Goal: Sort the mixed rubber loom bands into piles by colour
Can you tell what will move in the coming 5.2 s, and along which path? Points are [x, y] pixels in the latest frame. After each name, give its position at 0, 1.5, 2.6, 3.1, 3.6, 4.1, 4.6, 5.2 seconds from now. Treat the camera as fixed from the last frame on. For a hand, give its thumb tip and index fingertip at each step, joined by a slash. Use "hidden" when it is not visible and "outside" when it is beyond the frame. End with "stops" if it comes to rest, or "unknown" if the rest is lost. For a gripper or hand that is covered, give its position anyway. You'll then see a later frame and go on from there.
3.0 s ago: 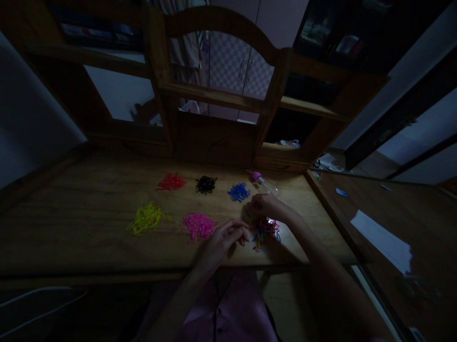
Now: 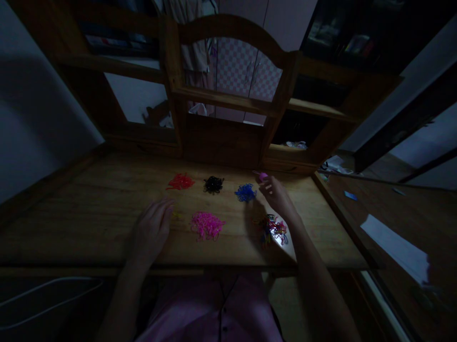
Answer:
left hand: [171, 211]/[176, 202] [172, 211]/[177, 203] [206, 220]/[205, 219] [215, 236]/[216, 230] [214, 238]/[215, 232] [155, 217]/[152, 208] [210, 233]/[215, 225] [263, 222]/[265, 223]
right hand: [263, 190]/[261, 184] [268, 220]/[266, 216] [266, 212]/[262, 207] [214, 236]/[206, 233] [218, 241]/[221, 234] [274, 221]/[272, 220] [274, 220]/[272, 222] [288, 221]/[286, 220]

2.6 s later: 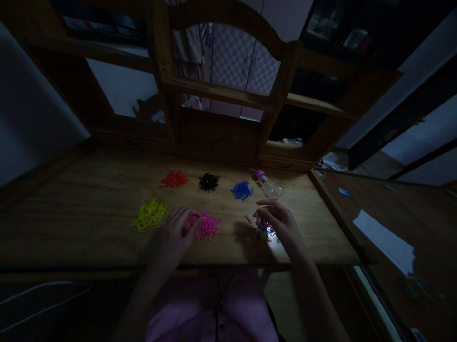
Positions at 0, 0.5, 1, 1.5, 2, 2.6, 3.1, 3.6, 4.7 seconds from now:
left hand: [200, 219]/[199, 218] [210, 236]/[211, 230] [209, 238]/[210, 232] [146, 217]/[143, 208] [204, 233]/[210, 224] [259, 220]/[261, 221] [259, 220]/[260, 221] [261, 218]/[260, 219] [252, 217]/[257, 216]
right hand: [262, 210]/[259, 206] [209, 236]/[200, 234] [213, 242]/[216, 234] [270, 219]/[269, 218] [270, 218]/[268, 220] [285, 219]/[283, 218] [287, 223]/[285, 222] [284, 224]/[280, 220] [268, 222]/[264, 223]

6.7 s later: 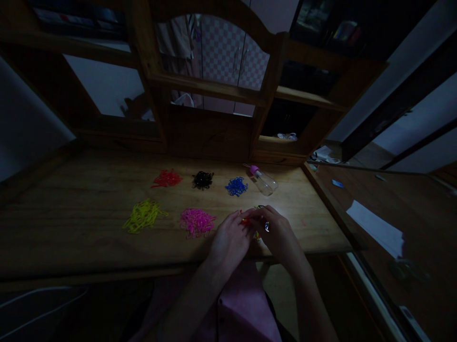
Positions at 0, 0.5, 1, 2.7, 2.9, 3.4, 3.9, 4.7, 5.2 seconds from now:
left hand: [242, 211]/[251, 203] [246, 214]/[256, 212] [245, 210]/[255, 211] [211, 199]/[209, 187] [238, 228]/[237, 215] [181, 222]/[177, 213] [199, 229]/[209, 225] [243, 227]/[249, 229] [243, 227]/[249, 230]
right hand: [255, 221]/[249, 218] [260, 222]/[254, 220] [251, 230]/[247, 228] [259, 217]/[257, 220] [251, 222]/[249, 224] [257, 229]/[256, 230] [277, 221]/[276, 219] [261, 205]/[258, 206] [270, 209]/[263, 206]

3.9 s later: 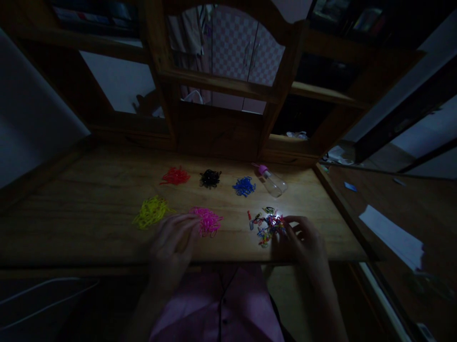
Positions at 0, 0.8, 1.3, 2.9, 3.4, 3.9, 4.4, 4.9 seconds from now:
small bunch of yellow loom bands: hidden hidden hidden hidden hidden hidden [256, 249] [247, 232]
left hand: [207, 230]/[216, 226] [250, 229]/[256, 232] [251, 230]/[256, 232] [250, 230]/[255, 231] [250, 230]/[255, 232] [249, 226]/[261, 223] [254, 236]/[267, 231] [244, 222]/[256, 217]
right hand: [286, 225]/[285, 223] [270, 207]/[266, 208] [279, 212]/[271, 207] [285, 226]/[279, 224] [285, 223]/[284, 224] [268, 240]/[265, 238] [293, 220]/[290, 216] [284, 225]/[280, 226]

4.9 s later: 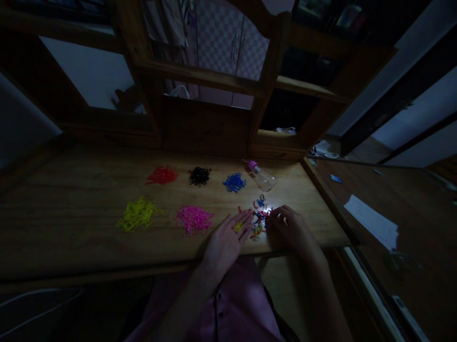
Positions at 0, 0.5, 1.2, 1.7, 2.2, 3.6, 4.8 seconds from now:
left hand: [234, 217]/[247, 212] [233, 216]/[247, 212] [235, 220]/[244, 208] [239, 231]/[245, 216] [236, 225]/[246, 215] [234, 219]/[249, 213] [222, 229]/[231, 207]
right hand: [274, 218]/[271, 219] [273, 215]/[272, 209] [275, 225]/[269, 222] [265, 228]/[262, 228] [270, 227]/[260, 225] [265, 222]/[258, 218] [246, 220]/[244, 220]

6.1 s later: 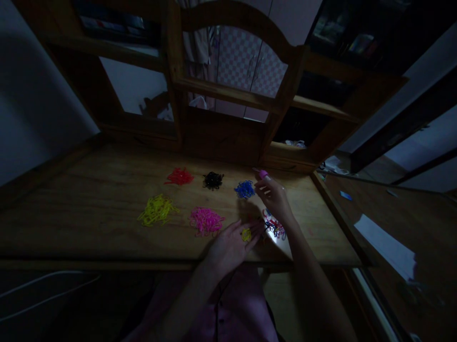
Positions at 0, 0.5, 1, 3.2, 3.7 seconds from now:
left hand: [242, 222]/[257, 221] [244, 221]/[253, 216] [244, 223]/[254, 218] [159, 199]/[162, 194] [140, 194]/[150, 189]
right hand: [257, 190]/[255, 188] [244, 214]/[240, 211] [254, 232]/[251, 231] [297, 216]/[295, 217] [297, 216]/[295, 217]

